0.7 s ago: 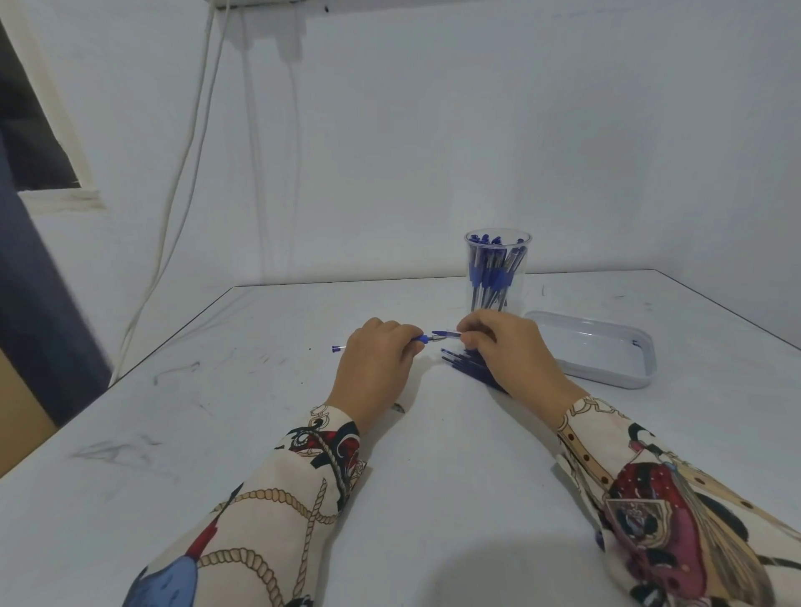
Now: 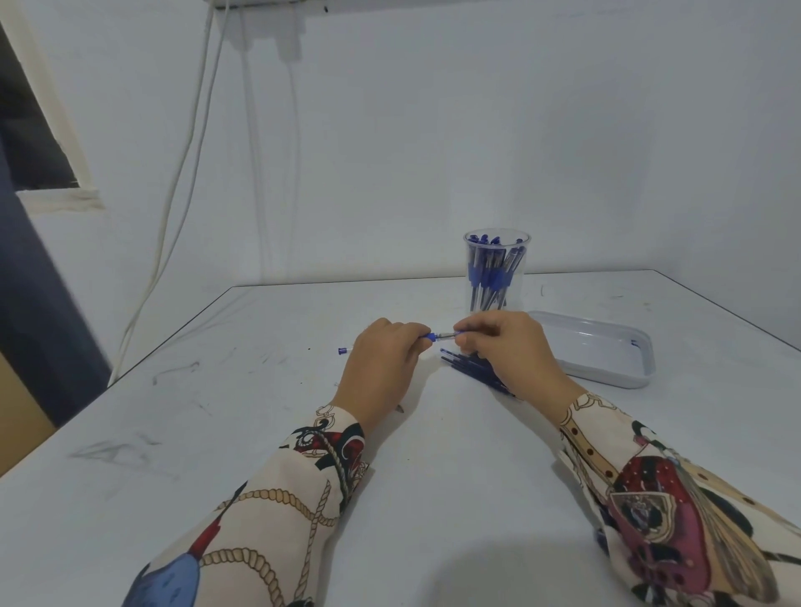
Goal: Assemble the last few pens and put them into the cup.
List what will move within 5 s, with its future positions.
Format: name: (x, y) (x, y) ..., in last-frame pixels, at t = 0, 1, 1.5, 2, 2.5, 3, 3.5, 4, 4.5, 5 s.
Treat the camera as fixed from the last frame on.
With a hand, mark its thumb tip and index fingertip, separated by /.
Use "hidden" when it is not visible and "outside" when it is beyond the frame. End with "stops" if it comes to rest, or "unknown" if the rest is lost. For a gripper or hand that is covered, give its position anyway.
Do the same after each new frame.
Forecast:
clear ballpoint pen with blue grip: (396, 343) (400, 337) (500, 208) (513, 226) hidden hidden hidden hidden hidden hidden
blue pen cap: (453, 334) (453, 327) (546, 194) (527, 186) hidden hidden hidden hidden hidden hidden
clear plastic cup of pens: (496, 278) (496, 278) (496, 278) (496, 282) (493, 283) (485, 288) stops
bunch of blue pen refills: (478, 370) (478, 370) (478, 370) (478, 370) (478, 370) (478, 370) (504, 371) (510, 373) (499, 371) (497, 371)
left hand: (426, 332)/(427, 326) (427, 330)/(429, 329) (457, 297)/(424, 255) (508, 290)/(477, 259) (506, 290)/(474, 260) (499, 294)/(465, 262) (503, 386)/(499, 342) (508, 363)/(499, 339) (481, 367)/(479, 368) (475, 367)/(475, 368)
right hand: (460, 334)/(454, 327) (460, 331)/(454, 321) (550, 192)/(565, 181) (531, 180)/(525, 170) (512, 216)/(505, 216) (515, 325)/(516, 328) (509, 343)/(510, 345) stops

